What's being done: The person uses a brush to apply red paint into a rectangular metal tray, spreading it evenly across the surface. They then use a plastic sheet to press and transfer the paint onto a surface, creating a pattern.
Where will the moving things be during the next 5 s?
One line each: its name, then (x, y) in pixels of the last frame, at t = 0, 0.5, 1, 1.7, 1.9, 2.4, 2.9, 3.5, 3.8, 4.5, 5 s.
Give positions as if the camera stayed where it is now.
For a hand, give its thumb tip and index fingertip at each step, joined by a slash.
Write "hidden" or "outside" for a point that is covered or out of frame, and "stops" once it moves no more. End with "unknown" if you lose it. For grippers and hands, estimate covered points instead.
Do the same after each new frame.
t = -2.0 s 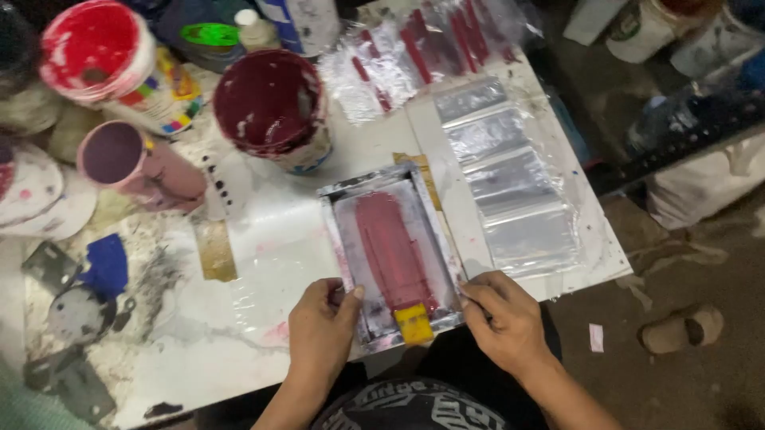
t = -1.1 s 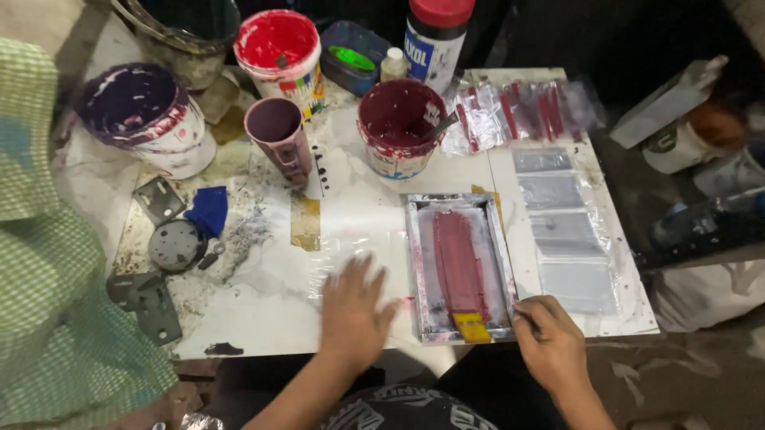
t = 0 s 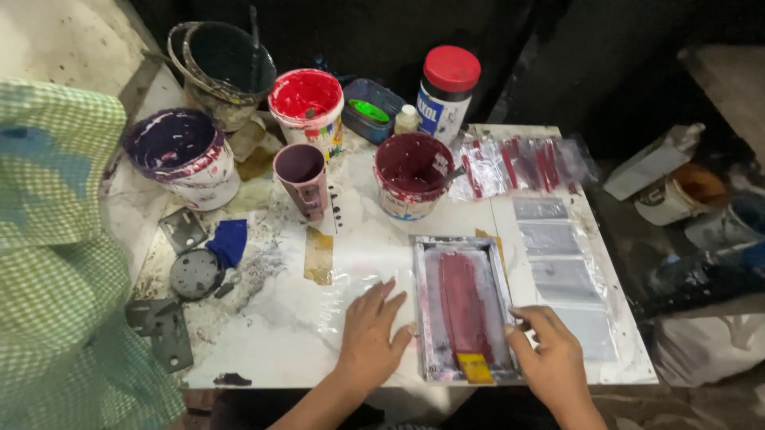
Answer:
paint-covered metal spatula: (448, 178) (443, 163) (475, 170) (463, 187) (461, 191) (478, 183) (509, 281) (504, 297) (512, 293) (530, 250) (431, 170)
left hand: (408, 325)/(404, 295) (441, 364)/(431, 327) stops
right hand: (511, 330)/(509, 315) (442, 163)/(443, 172) (535, 170)/(524, 172) (510, 206)/(512, 216) (498, 217)/(501, 210) (517, 215)/(517, 208) (557, 309)/(556, 305) (552, 320)/(548, 313) (559, 317)/(554, 312) (562, 293)/(564, 289) (466, 172)/(459, 164)

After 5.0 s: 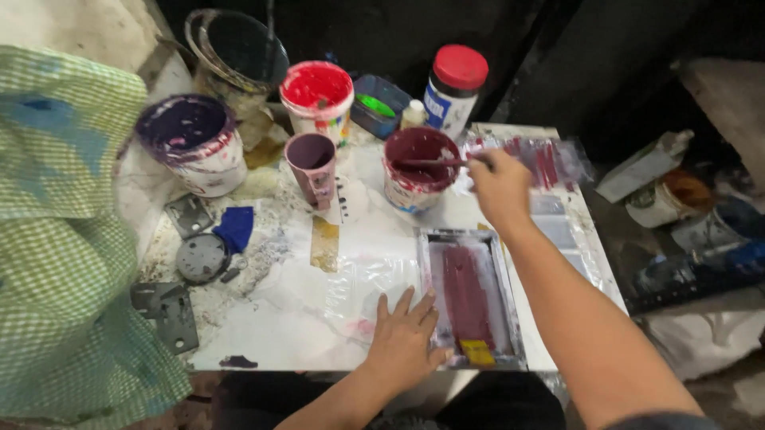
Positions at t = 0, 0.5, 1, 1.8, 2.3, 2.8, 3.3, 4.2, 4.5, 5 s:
yellow squeegee: (477, 352) (477, 352) (471, 350) (460, 255) (458, 256) (472, 335) (463, 258) (464, 329) (478, 345) (460, 250)
paint-covered metal spatula: (440, 162) (450, 174) stops
right hand: (475, 163)/(468, 157) (483, 320)/(477, 298) (480, 364)/(476, 358) (463, 253)/(467, 256) (461, 262)/(461, 260) (484, 338)/(482, 342) (471, 261)/(470, 254) (469, 325)/(468, 328) (488, 350)/(491, 352) (466, 253)/(465, 250)

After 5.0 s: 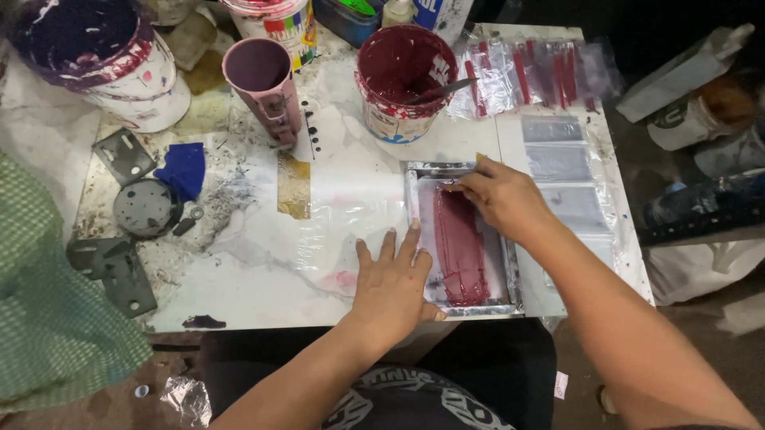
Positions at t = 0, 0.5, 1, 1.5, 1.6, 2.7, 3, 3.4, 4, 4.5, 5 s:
yellow squeegee: (454, 188) (462, 241) (454, 224) (473, 236) (468, 194) (452, 207) (460, 271) (451, 203) (459, 207) (458, 275) (455, 195)
right hand: (461, 191)/(460, 187) (472, 251)/(465, 250) (462, 228)/(455, 226) (489, 249)/(478, 242) (484, 201)/(477, 197) (456, 213)/(456, 212) (475, 278)/(469, 275) (459, 208)/(455, 205) (467, 211)/(467, 206) (473, 287)/(470, 288) (464, 197)/(462, 192)

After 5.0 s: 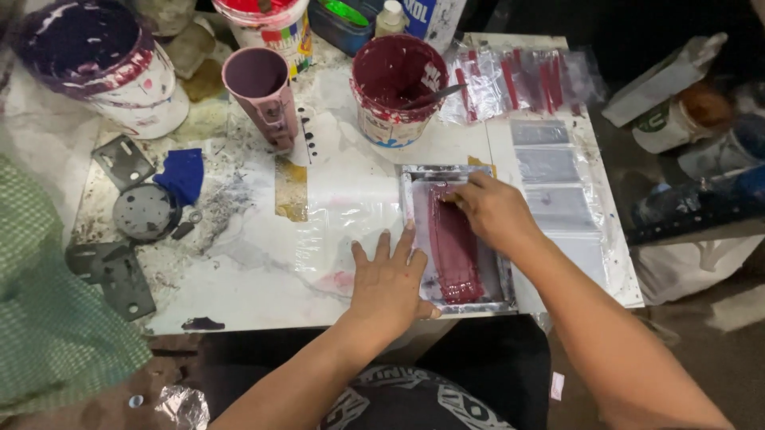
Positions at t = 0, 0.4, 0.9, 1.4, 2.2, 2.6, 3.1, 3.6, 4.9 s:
metal screen-printing frame: (454, 240) (454, 240) (454, 240) (454, 240) (454, 240) (453, 242) (456, 241) (455, 240) (378, 242)
yellow squeegee: (448, 197) (450, 191) (453, 271) (464, 296) (400, 297) stops
left hand: (436, 312)/(420, 256) (436, 312)/(421, 256) (437, 313)/(419, 257) (437, 312)/(419, 255) (434, 260)/(418, 252) (430, 238)/(404, 227) (430, 233)/(404, 233) (424, 231)/(404, 233) (337, 234)/(323, 234)
right hand: (457, 198)/(456, 193) (454, 192)/(452, 188) (468, 284)/(458, 283) (467, 320)/(470, 277) (527, 260)/(527, 253) (519, 244)/(519, 250) (518, 242)/(521, 247) stops

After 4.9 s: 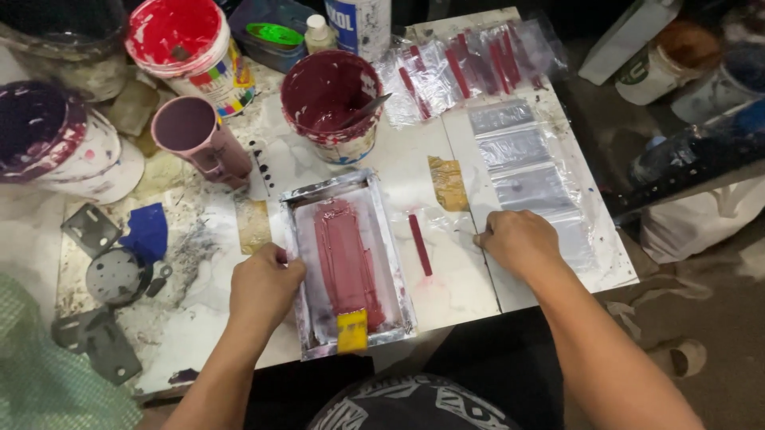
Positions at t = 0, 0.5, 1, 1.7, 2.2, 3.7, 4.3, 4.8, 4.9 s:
metal screen-printing frame: (345, 263) (361, 263) (365, 263) stops
left hand: (298, 266)/(288, 265) (313, 264)/(302, 263) (316, 263)/(305, 263) (319, 259)/(308, 265) (317, 260)/(305, 272) (321, 261)/(311, 266) stops
right hand: (484, 240)/(491, 238) (484, 239)/(491, 237) (487, 239)/(489, 238) (427, 315)/(428, 311) (423, 316)/(424, 308) (455, 270)/(457, 250) (431, 314)/(431, 295) stops

